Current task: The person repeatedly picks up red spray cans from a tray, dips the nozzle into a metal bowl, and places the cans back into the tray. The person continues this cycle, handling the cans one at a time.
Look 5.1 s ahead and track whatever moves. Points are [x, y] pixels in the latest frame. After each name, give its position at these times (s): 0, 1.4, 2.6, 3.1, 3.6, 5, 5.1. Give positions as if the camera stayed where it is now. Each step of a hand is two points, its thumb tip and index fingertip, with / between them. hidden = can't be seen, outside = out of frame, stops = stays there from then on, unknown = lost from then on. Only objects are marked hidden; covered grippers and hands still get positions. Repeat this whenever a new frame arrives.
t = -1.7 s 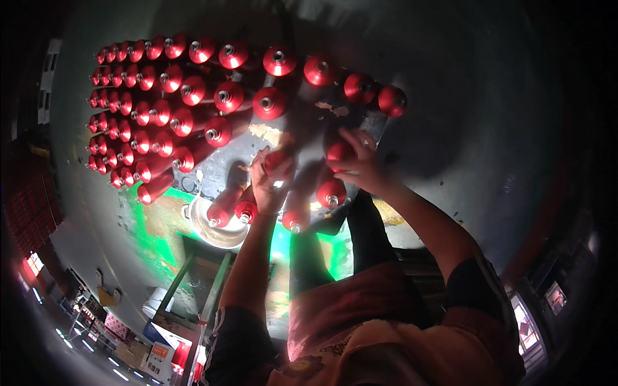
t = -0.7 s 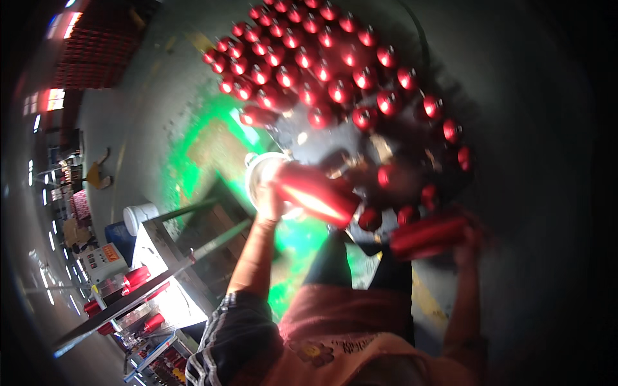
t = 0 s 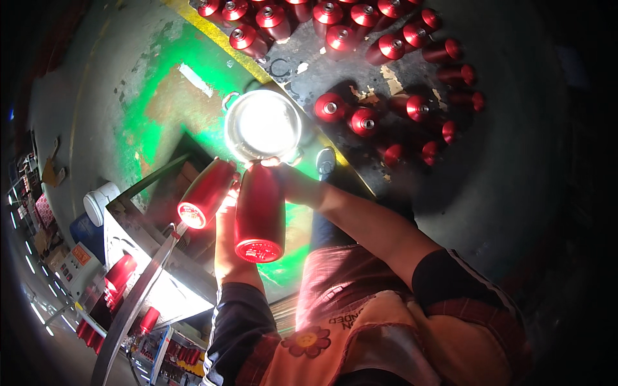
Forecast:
red aluminum can: [207, 193] [385, 83] [372, 84] stops
red aluminum can: [260, 212] [480, 122] hidden [467, 125] [467, 125] [451, 125] [452, 128]
red aluminum can: [470, 100] [470, 100] [435, 167] [265, 198] [344, 179] [448, 91] [448, 91]
red aluminum can: [460, 74] [460, 74] [330, 171] [213, 185] [229, 188] [364, 136] [365, 136]
left hand: [206, 174]/[222, 158] [394, 79]/[399, 62] [298, 142]/[299, 129] [226, 167]/[240, 151] [238, 166]/[253, 152] [368, 144]/[370, 137] [370, 144]/[369, 135]
right hand: [266, 171]/[249, 171] [461, 131]/[465, 119] [474, 145]/[456, 128] [269, 159]/[252, 159] [368, 143]/[350, 132] [454, 122]/[456, 116] [454, 117]/[456, 113]

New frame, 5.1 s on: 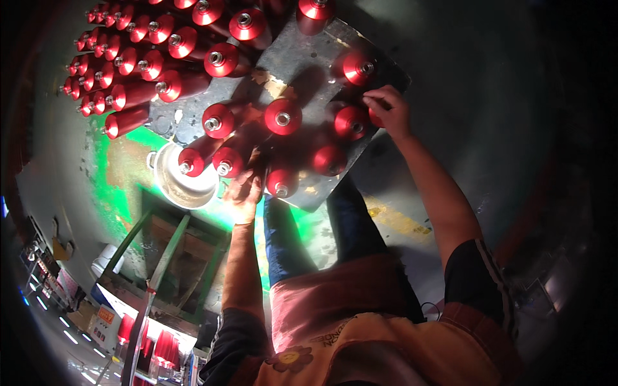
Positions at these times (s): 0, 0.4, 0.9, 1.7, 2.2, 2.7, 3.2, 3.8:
red aluminum can: [351, 122] [347, 121] [400, 267] [248, 356] [198, 360] [171, 350] stops
red aluminum can: [282, 181] [284, 179] [270, 263] [229, 371] [198, 370] [191, 370] [174, 361] [170, 362]
red aluminum can: [378, 113] [369, 149] [397, 276] [271, 354] [208, 361] [181, 354] [169, 348] [170, 361]
red aluminum can: [251, 174] hidden hidden [242, 368] [210, 372] [204, 374] [186, 362] [151, 360]
left hand: [258, 181]/[253, 172] [287, 195]/[287, 176] [261, 274]/[262, 264] [229, 368]/[224, 365] [202, 369]/[198, 367] [195, 371]/[192, 369] [174, 359]/[172, 357] [138, 361]/[137, 359]
right hand: [366, 104]/[367, 97] [347, 135]/[346, 121] [391, 276]/[399, 267] [257, 362]/[249, 359] [202, 366]/[198, 362] [173, 356]/[169, 353] [162, 348]/[158, 345] [147, 358]/[143, 356]

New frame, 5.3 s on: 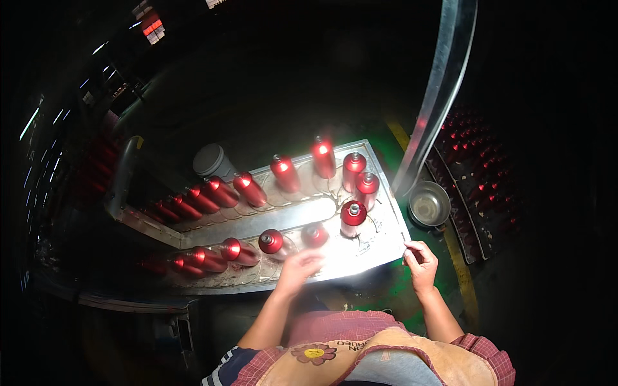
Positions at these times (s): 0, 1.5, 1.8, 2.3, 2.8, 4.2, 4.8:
red aluminum can: hidden [498, 186] [498, 186] [499, 206] [501, 231] [366, 243] [351, 237]
red aluminum can: hidden [461, 183] [460, 184] [464, 196] hidden [252, 345] [259, 280]
red aluminum can: hidden [482, 184] [482, 184] [483, 193] [496, 190] [249, 313] [264, 256]
red aluminum can: hidden [498, 221] [495, 219] [491, 227] [499, 262] [396, 266] [391, 265]
left hand: [330, 262]/[331, 255] [464, 188]/[466, 186] [463, 192]/[466, 188] [475, 210]/[475, 208] [488, 211]/[488, 208] [253, 319]/[247, 312] [279, 253]/[277, 240]
right hand: [413, 252]/[412, 245] [499, 216]/[504, 213] [494, 212]/[498, 209] [492, 221]/[495, 218] [502, 251]/[505, 245] [388, 236]/[387, 227] [393, 230]/[392, 214]

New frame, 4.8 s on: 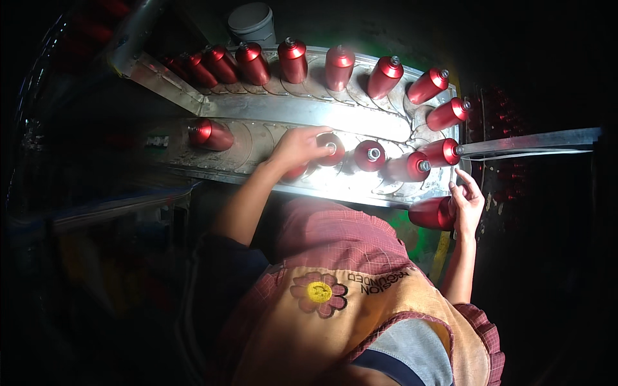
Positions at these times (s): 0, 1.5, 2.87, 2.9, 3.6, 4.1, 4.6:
red aluminum can: [295, 169] [313, 166] hidden hidden hidden hidden hidden
red aluminum can: [516, 163] [516, 163] [516, 163] [516, 163] [520, 173] [506, 178] [495, 166]
red aluminum can: [520, 177] [520, 177] [520, 177] [520, 177] [520, 192] [524, 229] [499, 202]
left hand: [333, 147]/[333, 132] [342, 178]/[339, 163] [528, 198]/[529, 197] [529, 192]/[531, 191] [526, 182]/[530, 180] [525, 168]/[522, 166] [509, 168]/[504, 170]
right hand: [452, 185]/[456, 171] [431, 181]/[438, 164] [535, 221]/[537, 218] [535, 218]/[538, 215] [527, 195]/[531, 189] [533, 230]/[533, 225] [517, 188]/[512, 182]

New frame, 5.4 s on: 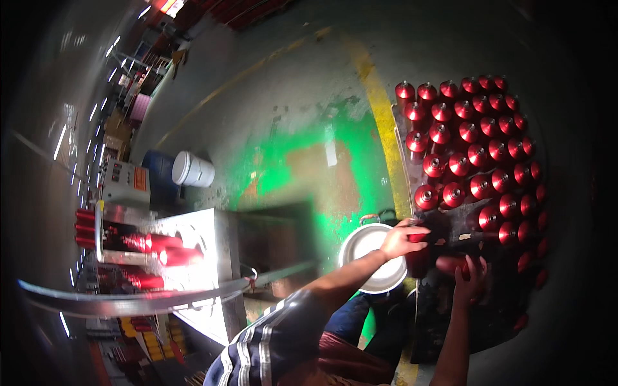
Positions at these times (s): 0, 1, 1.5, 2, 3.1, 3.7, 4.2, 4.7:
red aluminum can: [417, 251] [438, 233] stops
red aluminum can: [454, 266] [471, 265] [471, 265] [471, 265] [471, 265] [471, 265] [471, 265] [437, 248]
red aluminum can: [426, 197] [426, 197] [432, 187] [395, 220] [314, 260] [428, 257] [440, 270] hidden
red aluminum can: [490, 218] [490, 218] [490, 209] [502, 227] [354, 285] [461, 301] [467, 295] [448, 304]
left hand: [423, 246]/[427, 232] [439, 222]/[449, 209] [436, 205]/[443, 192] [395, 226]/[398, 209] [337, 249]/[341, 255] [427, 271]/[435, 266] [442, 276]/[453, 273] [439, 257]/[444, 252]
right hand: [461, 270]/[469, 258] [482, 232]/[487, 214] [483, 218]/[486, 203] [511, 244]/[517, 225] [374, 266]/[365, 259] [449, 301]/[459, 293] [464, 287]/[472, 283] [453, 287]/[460, 284]

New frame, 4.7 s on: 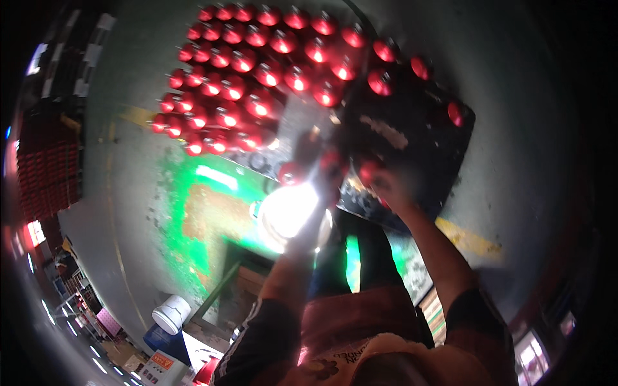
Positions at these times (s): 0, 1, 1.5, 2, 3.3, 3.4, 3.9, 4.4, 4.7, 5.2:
red aluminum can: [369, 171] [368, 382] outside outside [277, 382] [277, 382] hidden hidden hidden hidden
red aluminum can: [332, 162] [328, 380] outside outside hidden hidden hidden hidden hidden hidden
red aluminum can: hidden hidden outside outside outside [224, 380] hidden hidden hidden hidden
red aluminum can: [384, 199] [399, 365] outside outside [269, 373] [269, 373] hidden hidden hidden hidden
left hand: [333, 175]/[334, 165] outside outside outside outside/[205, 385] [207, 382]/[206, 379] outside outside outside outside/[322, 383]
right hand: [369, 185]/[371, 175] [383, 382]/[376, 382] outside outside outside outside outside [281, 377]/[275, 376] [325, 375]/[320, 372] outside

